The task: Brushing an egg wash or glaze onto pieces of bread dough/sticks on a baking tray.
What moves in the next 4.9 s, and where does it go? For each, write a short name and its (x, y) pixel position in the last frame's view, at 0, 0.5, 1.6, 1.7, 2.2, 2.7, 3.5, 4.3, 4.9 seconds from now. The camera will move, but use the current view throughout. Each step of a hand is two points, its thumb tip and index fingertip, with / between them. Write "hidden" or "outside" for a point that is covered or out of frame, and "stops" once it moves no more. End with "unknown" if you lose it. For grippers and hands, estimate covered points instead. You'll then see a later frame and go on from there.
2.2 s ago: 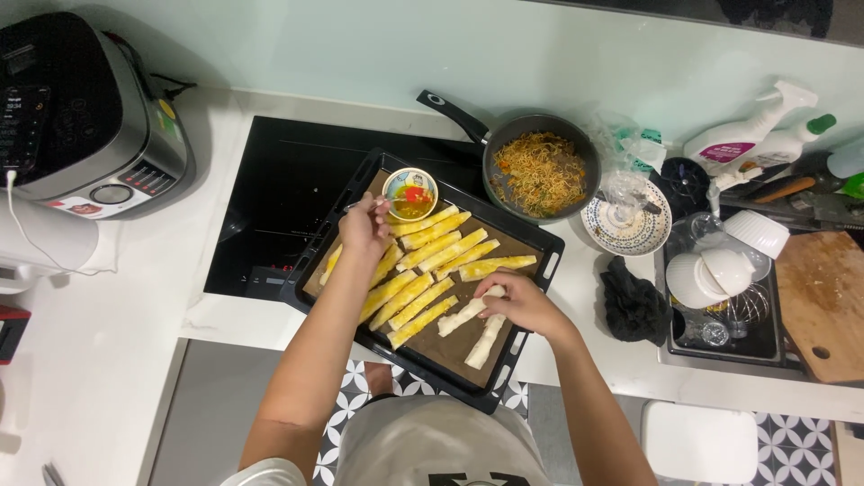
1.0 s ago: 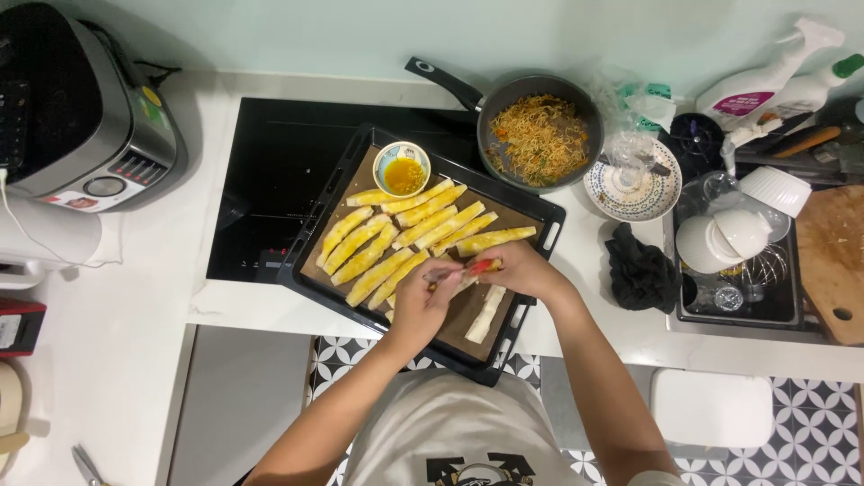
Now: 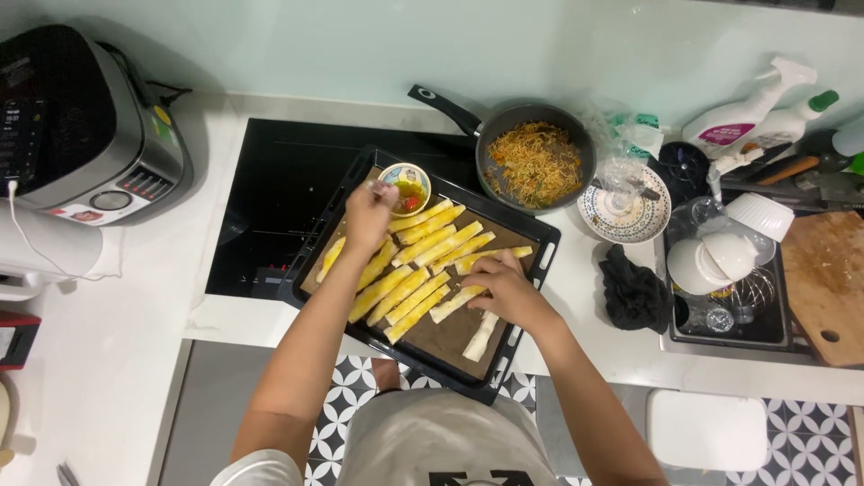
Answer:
red silicone pastry brush: (396, 197) (383, 211) (443, 314) (425, 318) (416, 322) (429, 320) (413, 235) (386, 195) (472, 281)
thick rolled dough stick: (481, 335) (481, 335) (481, 335) (481, 335) (481, 335) (481, 335) (490, 322) (489, 311) (484, 298)
left hand: (394, 187)/(394, 189) (356, 206)/(367, 212) (441, 313)/(438, 309) (426, 319)/(422, 316) (413, 321)/(411, 321) (432, 322)/(429, 318) (413, 234)/(416, 236) (358, 190)/(369, 198) (447, 271)/(456, 276)
right hand: (472, 309)/(465, 288) (468, 310)/(460, 294) (462, 313)/(456, 304) (465, 317)/(451, 300) (443, 327)/(435, 311) (456, 326)/(447, 313) (500, 313)/(495, 281) (503, 317)/(498, 302) (494, 297)/(483, 281)

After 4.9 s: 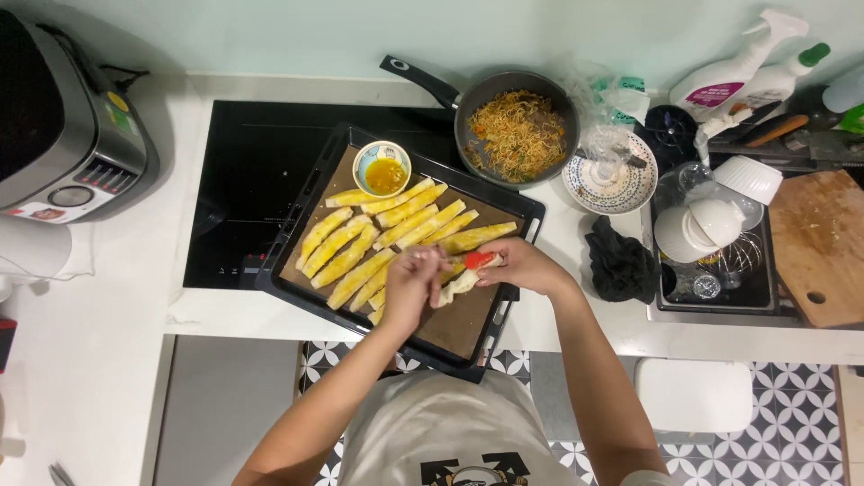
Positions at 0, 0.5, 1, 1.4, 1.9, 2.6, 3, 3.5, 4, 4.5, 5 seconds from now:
red silicone pastry brush: (456, 262) (451, 278) (440, 281) (379, 171) (360, 182) (421, 238) (398, 242) (371, 179) (366, 183) (392, 239) (401, 255)
thick rolled dough stick: (467, 278) (468, 275) (465, 278) (467, 276) (472, 272) (457, 233) (464, 229) (476, 230) (473, 222) (459, 208) (462, 217)
left hand: (430, 253)/(439, 257) (454, 282)/(453, 276) (434, 274)/(433, 273) (383, 171)/(378, 170) (335, 173)/(346, 181) (412, 245)/(417, 240) (396, 236)/(400, 238) (369, 167)/(369, 176) (339, 181)/(349, 188) (381, 236)/(388, 238) (397, 259)/(396, 253)
right hand: (480, 277)/(469, 261) (480, 275)/(471, 264) (478, 275)/(474, 263) (475, 272)/(471, 262) (479, 268)/(471, 256) (466, 229)/(459, 215) (473, 226)/(467, 214) (476, 240)/(476, 216) (466, 229)/(465, 207) (448, 220)/(451, 193) (457, 229)/(459, 204)

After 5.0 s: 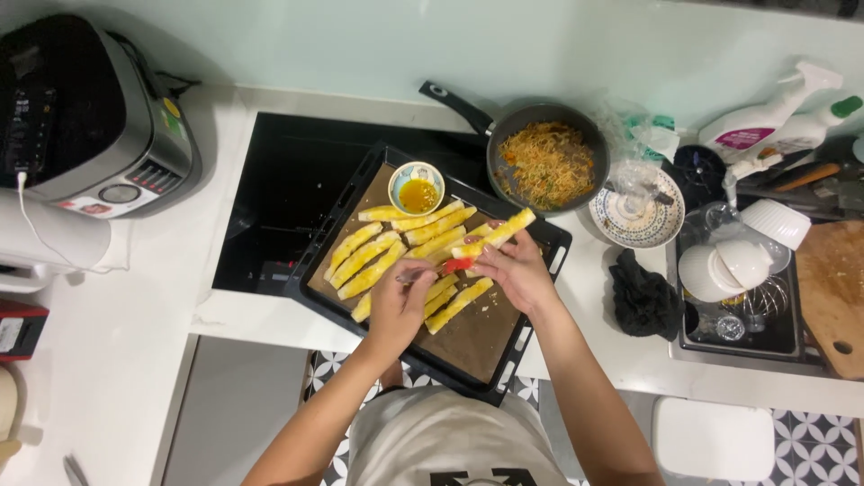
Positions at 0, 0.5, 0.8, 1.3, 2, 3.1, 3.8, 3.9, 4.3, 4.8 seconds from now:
red silicone pastry brush: (436, 269) (467, 264) (408, 220) (398, 186) (371, 183) (380, 180) (393, 203) (378, 210) (365, 192) (385, 180)
thick rolled dough stick: (494, 235) (497, 255) (485, 302) (475, 317) stops
small patterned bowl of egg wash: (416, 189) (416, 189) (416, 189) (418, 185) (391, 172) stops
long glazed dough stick: (428, 217) (428, 217) (428, 217) (428, 212) (402, 209) (403, 206) (412, 196) (408, 202) (404, 195) (395, 195)
left hand: (432, 272)/(430, 265) (457, 258)/(462, 256) (392, 218)/(403, 220) (399, 183)/(396, 182) (363, 173)/(370, 180) (386, 182)/(381, 179) (381, 200)/(381, 198) (377, 205)/(375, 202) (358, 190)/(361, 192) (377, 172)/(382, 181)
right hand: (488, 247)/(491, 222) (494, 266)/(490, 246) (489, 306)/(491, 288) (457, 205)/(463, 199) (457, 217)/(452, 200) (426, 215)/(426, 202) (427, 209)/(423, 200) (436, 206)/(427, 201) (442, 194)/(436, 187) (421, 183)/(422, 172)

